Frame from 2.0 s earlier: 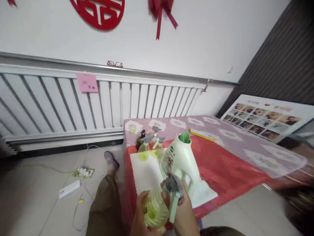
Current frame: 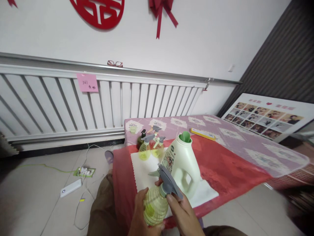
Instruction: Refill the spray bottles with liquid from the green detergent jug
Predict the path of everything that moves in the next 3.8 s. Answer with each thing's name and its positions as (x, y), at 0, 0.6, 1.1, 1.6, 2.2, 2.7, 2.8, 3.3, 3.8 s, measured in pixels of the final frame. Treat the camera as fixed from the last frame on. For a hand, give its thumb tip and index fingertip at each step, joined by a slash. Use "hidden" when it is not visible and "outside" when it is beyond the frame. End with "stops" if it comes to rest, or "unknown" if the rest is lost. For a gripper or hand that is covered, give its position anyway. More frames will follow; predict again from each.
yellow-green ribbed spray bottle: (155, 205) (152, 204) (151, 204) (162, 208) (151, 199) (158, 204) (160, 206) (156, 202) (158, 204)
grey and green trigger spray head: (168, 182) (167, 182) (166, 182) (176, 177) stops
left hand: (160, 221)/(146, 189) (157, 222)/(144, 189) (155, 217)/(140, 189) (150, 205)/(153, 188) (153, 212)/(133, 186) (149, 197)/(152, 187) (151, 203)/(153, 189) (147, 207)/(145, 185) (159, 221)/(147, 191)
right hand: (167, 193)/(159, 183) (161, 195)/(158, 178) (156, 190)/(156, 181) (169, 184)/(166, 179) (170, 185)/(165, 177) (171, 188)/(166, 180) (173, 187)/(167, 180) (173, 187)/(168, 179) (172, 189)/(166, 184)

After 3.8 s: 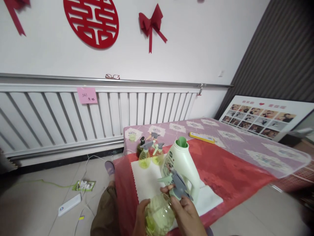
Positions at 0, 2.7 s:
yellow-green ribbed spray bottle: (159, 214) (154, 171)
grey and green trigger spray head: (178, 184) (153, 157)
left hand: (161, 233)/(148, 201) (157, 191)/(157, 187)
right hand: (171, 195)/(165, 192) (160, 204)/(160, 195)

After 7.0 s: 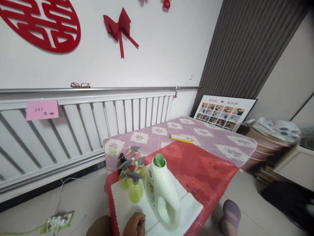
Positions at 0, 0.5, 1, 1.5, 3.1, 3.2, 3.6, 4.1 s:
yellow-green ribbed spray bottle: (135, 190) (135, 190) (135, 190) (135, 190) (134, 191) (135, 190) (135, 189) (141, 206)
grey and green trigger spray head: (134, 176) (134, 176) (134, 176) (134, 176) (135, 176) (135, 176) (135, 175) (142, 188)
pale green detergent jug: (162, 192) (162, 192) (162, 192) (162, 192) (169, 188) stops

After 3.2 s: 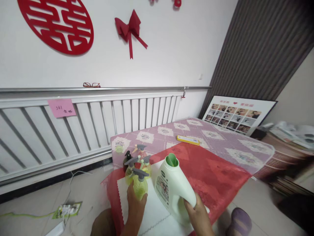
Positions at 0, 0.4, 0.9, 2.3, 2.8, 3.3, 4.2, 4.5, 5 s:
yellow-green ribbed spray bottle: (140, 187) (141, 186) (146, 203) (143, 206) (143, 206) (145, 205) (144, 204) (144, 204) (146, 205)
grey and green trigger spray head: (140, 174) (141, 173) (147, 186) (147, 189) (147, 190) (148, 191) (149, 193) (150, 196) (207, 180)
left hand: (143, 193)/(133, 181) (144, 190)/(134, 181) (147, 211)/(141, 192) (147, 209)/(140, 193) (147, 212)/(143, 195) (147, 212)/(141, 192) (146, 214)/(140, 193) stops
right hand: (185, 197)/(185, 192) (185, 196)/(186, 194) (187, 209)/(193, 201) (146, 196)/(153, 179) (146, 195)/(155, 178) (148, 196)/(154, 178) (146, 197)/(151, 178) (148, 194)/(146, 187) (189, 170)/(192, 162)

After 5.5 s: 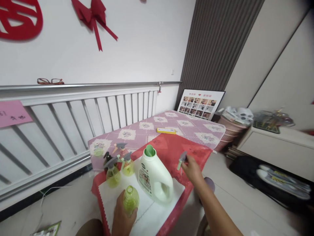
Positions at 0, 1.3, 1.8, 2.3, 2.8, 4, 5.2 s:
yellow-green ribbed spray bottle: (130, 200) (127, 197) (125, 196) (125, 194) stops
pale green detergent jug: (155, 176) (152, 176) (149, 179) (152, 189) (154, 184) (153, 179) (155, 179)
left hand: (132, 206)/(123, 191) (129, 203)/(119, 190) (127, 203)/(117, 190) (127, 203)/(116, 188) (127, 203)/(116, 189) (128, 204)/(118, 188) (128, 204)/(119, 188)
right hand: (181, 161)/(182, 160) (159, 180)/(160, 176) (155, 171)/(156, 168) (156, 176)/(158, 176) (150, 174)/(160, 173) (149, 172)/(159, 169) (150, 172)/(160, 169)

